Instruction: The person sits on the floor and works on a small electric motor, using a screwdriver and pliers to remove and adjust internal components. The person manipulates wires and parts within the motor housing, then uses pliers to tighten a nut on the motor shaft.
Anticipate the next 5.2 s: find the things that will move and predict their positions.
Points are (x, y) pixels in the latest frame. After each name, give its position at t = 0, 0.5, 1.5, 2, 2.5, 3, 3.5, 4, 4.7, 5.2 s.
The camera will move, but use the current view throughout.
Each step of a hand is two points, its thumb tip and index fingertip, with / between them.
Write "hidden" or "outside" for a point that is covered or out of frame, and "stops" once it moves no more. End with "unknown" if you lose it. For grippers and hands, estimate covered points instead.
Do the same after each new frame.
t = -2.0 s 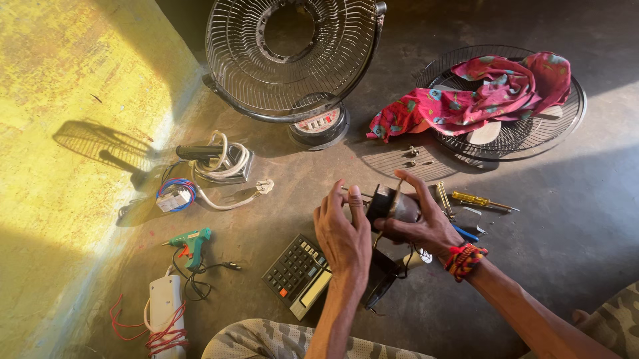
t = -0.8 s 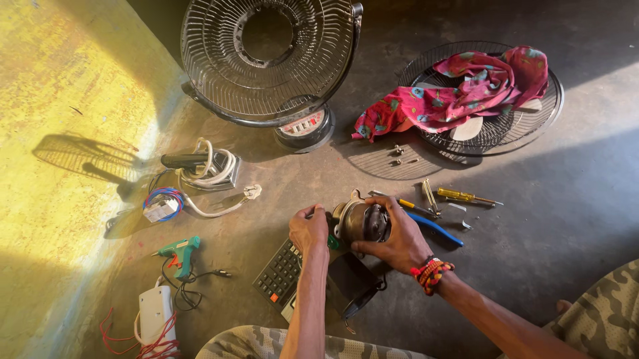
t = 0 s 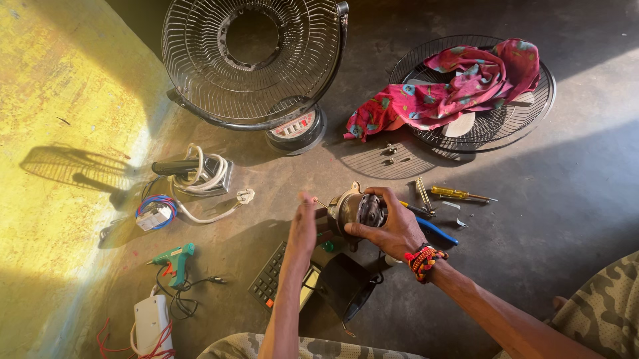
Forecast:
small electric fan motor: (357, 212) (356, 213) (359, 209) (356, 213) (347, 214) (344, 216) (342, 214) (344, 215) (349, 215) (354, 212)
left hand: (305, 194)/(309, 198) (311, 198)/(312, 195) (333, 192)/(302, 208) (344, 193)/(304, 208) (334, 191)/(310, 203) (328, 192)/(334, 197) (328, 191)/(334, 195) (305, 191)/(316, 200) (314, 198)/(309, 194) (310, 196)/(313, 199)
right hand: (351, 231)/(372, 193) (349, 231)/(370, 193) (345, 225)/(370, 190) (344, 235)/(357, 190) (340, 239)/(341, 192) (337, 240)/(342, 191) (335, 239)/(346, 190) (336, 237)/(350, 187) (345, 240)/(353, 193) (346, 238)/(356, 191)

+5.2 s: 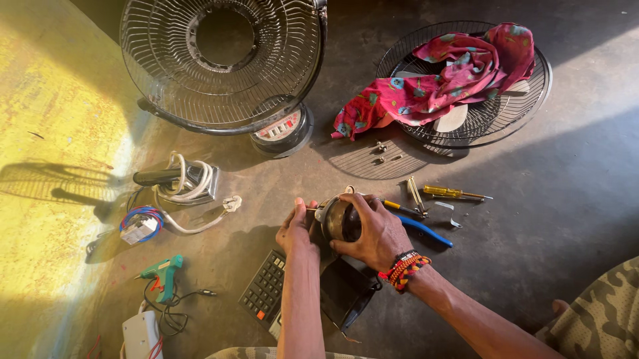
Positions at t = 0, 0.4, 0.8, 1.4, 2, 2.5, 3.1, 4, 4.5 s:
small electric fan motor: (340, 219) (339, 215) (338, 219) (341, 219) (352, 216) (378, 215) (385, 221) (386, 229) (386, 231)
long thin metal bolt: (312, 208) (309, 208) (309, 207) (306, 207) (303, 192) (352, 171) (360, 180) (375, 186) (373, 195)
left hand: (298, 200)/(301, 203) (300, 208)/(300, 206) (299, 205)/(299, 203) (325, 204)/(297, 200) (306, 193)/(310, 187) (344, 163)/(344, 159) (355, 176)/(357, 170) (377, 188)/(375, 181) (383, 199)/(370, 201)
right hand: (333, 247)/(342, 196) (331, 242)/(343, 192) (332, 247)/(340, 195) (333, 246)/(341, 194) (353, 229)/(352, 189) (402, 195)/(374, 200) (406, 191)/(372, 193) (402, 194)/(378, 203) (412, 182)/(367, 201)

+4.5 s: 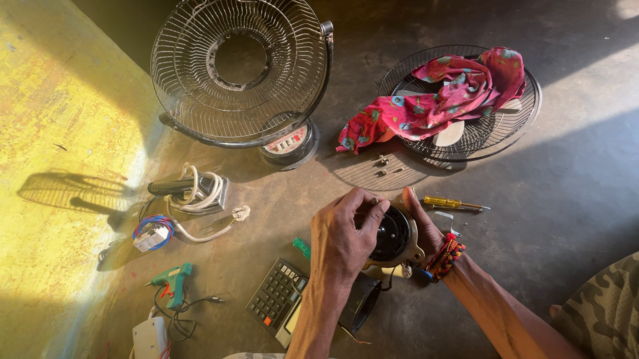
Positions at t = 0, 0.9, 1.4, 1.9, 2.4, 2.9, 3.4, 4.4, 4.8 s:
small electric fan motor: (389, 235) (384, 227) (375, 223) (370, 221) (374, 221) (376, 223) (376, 221) (376, 224) (366, 228)
long thin metal bolt: (377, 200) hidden hidden (342, 194) (348, 193) (354, 192) (351, 193) (360, 198) (352, 200)
left hand: (386, 204)/(374, 206) (402, 251)/(363, 174) (393, 248)/(353, 174) (390, 237)/(339, 177) (395, 240)/(341, 176) (391, 245)/(352, 174) (396, 237)/(344, 175) (373, 213)/(352, 177) (348, 197)/(339, 194)
right hand: (413, 191)/(370, 209) (404, 192)/(365, 207) (391, 195)/(360, 200) (386, 197)/(360, 196) (388, 197)/(364, 195) (389, 198)/(361, 194) (391, 198)/(364, 196) (392, 192)/(365, 193) (387, 195)/(362, 195)

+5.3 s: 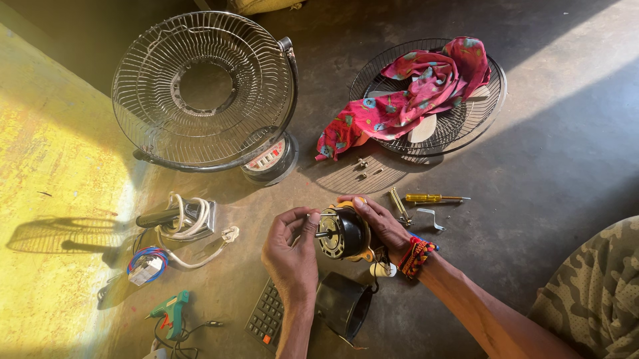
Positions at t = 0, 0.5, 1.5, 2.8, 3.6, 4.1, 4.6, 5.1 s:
small electric fan motor: (343, 233) (346, 234) (348, 222) (330, 237) (331, 241) (329, 241) (331, 242) (336, 237)
left hand: (315, 214)/(308, 213) (338, 224)/(325, 211) (346, 222)/(304, 206) (304, 221)/(330, 221) (303, 222)/(327, 221) (301, 224)/(318, 220) (306, 226)/(322, 218) (332, 243)/(325, 226)
right hand: (357, 200)/(341, 201) (361, 197)/(340, 201) (371, 179)/(341, 187) (323, 266)/(329, 209) (326, 270)/(327, 213) (325, 269)/(328, 213) (322, 270)/(327, 207) (367, 217)/(361, 180)

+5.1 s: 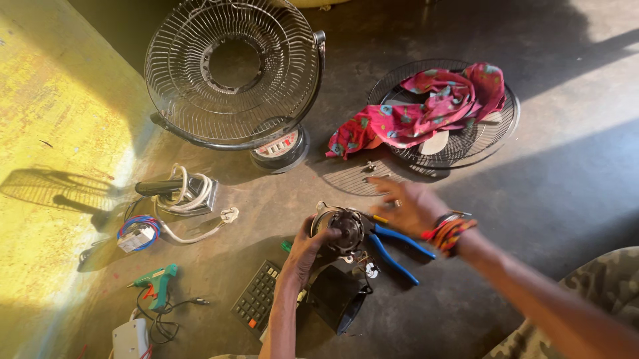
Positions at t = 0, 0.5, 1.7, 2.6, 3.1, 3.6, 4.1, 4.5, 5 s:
small electric fan motor: (338, 229) (343, 239) (331, 235) stops
left hand: (336, 233)/(328, 218) (347, 245)/(327, 219) (322, 234)/(312, 226) (321, 235)/(309, 228) (322, 233)/(310, 227) (328, 228)/(311, 228) (326, 227)/(312, 226) (326, 227)/(313, 226) (323, 232)/(311, 229)
right hand: (372, 213)/(370, 178) (418, 223)/(420, 214) (367, 207)/(370, 202) (343, 232)/(342, 228) (341, 237)/(341, 230) (343, 236)/(341, 227) (448, 223)/(448, 215) (411, 244)/(412, 236) (398, 247)/(398, 241)

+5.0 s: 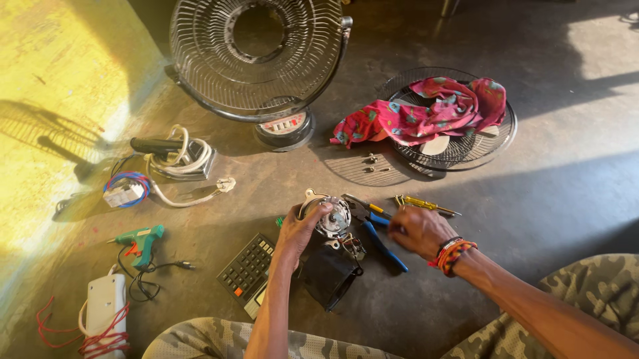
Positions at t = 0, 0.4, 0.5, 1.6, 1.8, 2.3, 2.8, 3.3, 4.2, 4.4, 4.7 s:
small electric fan motor: (329, 215) (324, 218) (324, 218) (322, 218) (322, 217) (323, 217) (326, 215) (329, 210) (335, 198) stops
long thin metal bolt: hidden hidden hidden hidden hidden hidden (401, 208) (407, 186) (413, 182) (412, 185) (409, 186)
left hand: (327, 208)/(309, 206) (324, 208)/(311, 207) (322, 208)/(312, 208) (323, 209)/(310, 209) (322, 209)/(309, 209) (323, 209)/(308, 208) (325, 205)/(298, 204) (379, 181)/(374, 160) (408, 181)/(405, 182) (405, 185)/(402, 186) (404, 184)/(400, 184)
right hand: (392, 234)/(392, 228) (320, 203)/(325, 197) (319, 202)/(324, 196) (332, 189)/(328, 194) (337, 192)/(329, 195) (351, 204)/(343, 198) (419, 216)/(424, 215) (418, 201)/(423, 198) (423, 178)/(419, 183) (422, 181)/(417, 180) (421, 182)/(414, 185)

